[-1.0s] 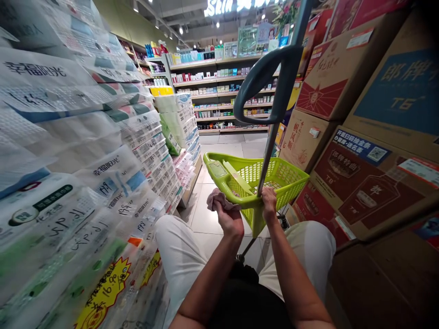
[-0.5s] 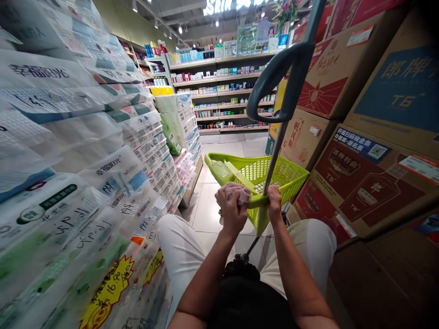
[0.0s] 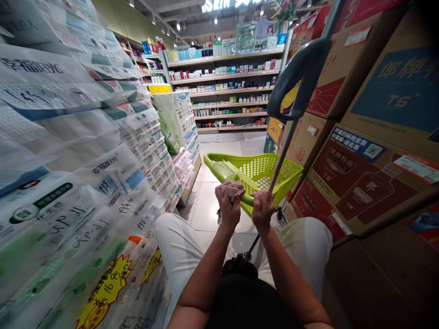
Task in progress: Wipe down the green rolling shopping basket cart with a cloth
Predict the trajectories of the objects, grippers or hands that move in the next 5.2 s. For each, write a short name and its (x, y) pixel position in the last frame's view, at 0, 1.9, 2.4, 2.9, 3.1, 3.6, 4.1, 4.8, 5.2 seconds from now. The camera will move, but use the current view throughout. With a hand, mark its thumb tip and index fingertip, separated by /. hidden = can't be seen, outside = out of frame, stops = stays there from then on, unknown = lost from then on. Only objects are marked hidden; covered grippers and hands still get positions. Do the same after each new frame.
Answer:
green rolling shopping basket cart: (255, 177) (247, 181) stops
pinkish cleaning cloth: (231, 190) hidden hidden (211, 184) (223, 183) (223, 179) (223, 169) (224, 169) (232, 192)
right hand: (257, 198)/(251, 200) (272, 196)/(268, 205) (273, 196)/(268, 205) (272, 196)/(267, 205) (273, 196)/(269, 205) (275, 196)/(270, 205) (273, 196)/(269, 205) (283, 198)/(277, 205) (292, 197)/(285, 202)

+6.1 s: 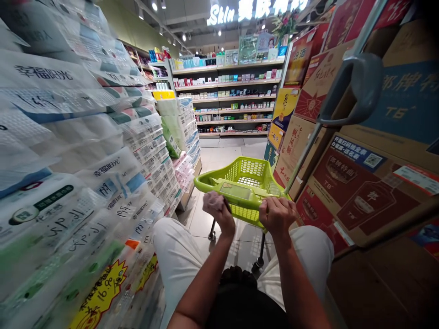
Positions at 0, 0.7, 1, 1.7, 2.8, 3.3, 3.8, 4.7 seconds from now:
green rolling shopping basket cart: (246, 186) (250, 185) (250, 186) (250, 186) (254, 188) (257, 188) (261, 189) (248, 189)
pinkish cleaning cloth: hidden (225, 195) (232, 199) hidden (239, 190) (240, 191) (250, 193) hidden
right hand: (264, 202)/(262, 205) (267, 199)/(263, 190) (269, 196)/(266, 191) (272, 196)/(269, 191) (280, 199)/(276, 194) (288, 200)/(282, 195) (299, 200)/(290, 195) (279, 203)/(271, 207)

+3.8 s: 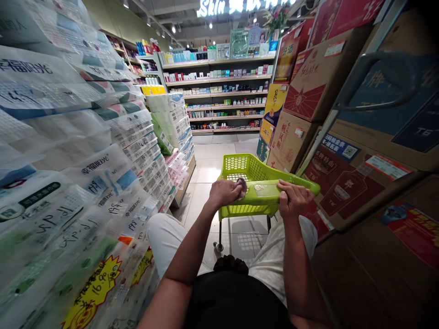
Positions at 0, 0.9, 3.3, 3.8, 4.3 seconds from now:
green rolling shopping basket cart: (250, 183) (237, 183) (235, 180) stops
pinkish cleaning cloth: (239, 187) hidden (227, 212) (227, 215) (230, 200)
right hand: (283, 192)/(276, 187) (265, 195)/(258, 200) stops

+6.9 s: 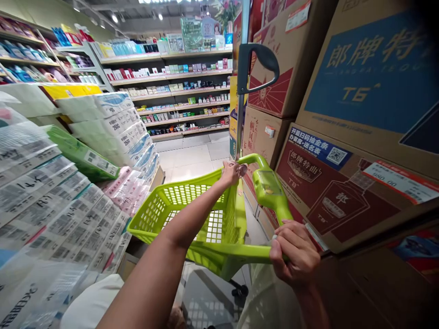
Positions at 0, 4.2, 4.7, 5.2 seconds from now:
green rolling shopping basket cart: (209, 218) (194, 220) stops
pinkish cleaning cloth: (237, 170) (205, 180) (211, 180) (214, 191)
left hand: (243, 169)/(241, 169) (206, 182)/(204, 176) (211, 184)/(208, 177) (218, 189)/(215, 184)
right hand: (277, 240)/(276, 255) (245, 188)/(250, 189) (246, 189)/(251, 191) (247, 190)/(251, 190)

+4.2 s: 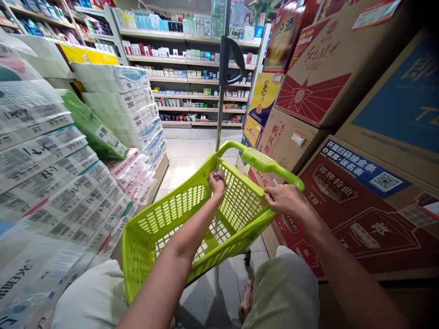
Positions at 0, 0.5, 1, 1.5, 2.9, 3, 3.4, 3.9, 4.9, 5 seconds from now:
pinkish cleaning cloth: (217, 176) (224, 178) (226, 190) (234, 185) (255, 214) (261, 212) (255, 216) (250, 182) (260, 201) (267, 213)
left hand: (218, 178)/(217, 172) (224, 182)/(221, 174) (230, 188)/(228, 183) (235, 193)/(235, 188) (258, 223)/(264, 222) (263, 223)/(266, 219) (257, 228)/(263, 227) (250, 183)/(254, 180) (256, 206)/(271, 199) (253, 219)/(268, 216)
right hand: (266, 194)/(268, 195) (266, 195)/(270, 198) (268, 197)/(269, 197) (269, 198)/(270, 198) (278, 199)/(273, 195) stops

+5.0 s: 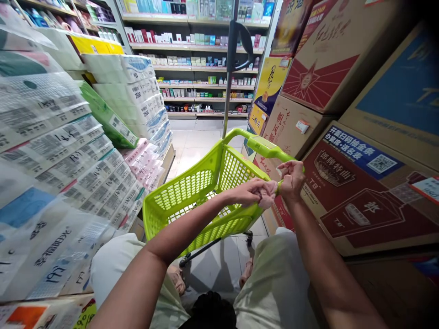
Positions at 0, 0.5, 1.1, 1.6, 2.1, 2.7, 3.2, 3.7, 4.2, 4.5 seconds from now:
green rolling shopping basket cart: (211, 195) (210, 200) (212, 205) (215, 205) (217, 204) (214, 202) (212, 197) (207, 196) (201, 203) (198, 204)
pinkish cleaning cloth: (265, 193) (257, 207) (240, 220) (215, 231) (172, 256) (217, 229) (205, 211) (190, 207) (226, 223) (202, 220)
left hand: (251, 198)/(265, 196) (255, 220)/(264, 212) (235, 231)/(247, 223) (214, 239)/(222, 233) (170, 263)/(178, 257) (217, 238)/(223, 230) (205, 215)/(210, 211) (191, 210)/(193, 209) (222, 226)/(224, 221) (205, 224)/(207, 220)
right hand: (283, 178)/(282, 161) (281, 180)/(279, 167) (283, 180)/(280, 173) (280, 181)/(277, 174) (282, 181)/(278, 174) (279, 180)/(275, 175) (272, 183)/(270, 181) (258, 190)/(264, 195) (248, 206)/(252, 210) (245, 212)/(249, 215)

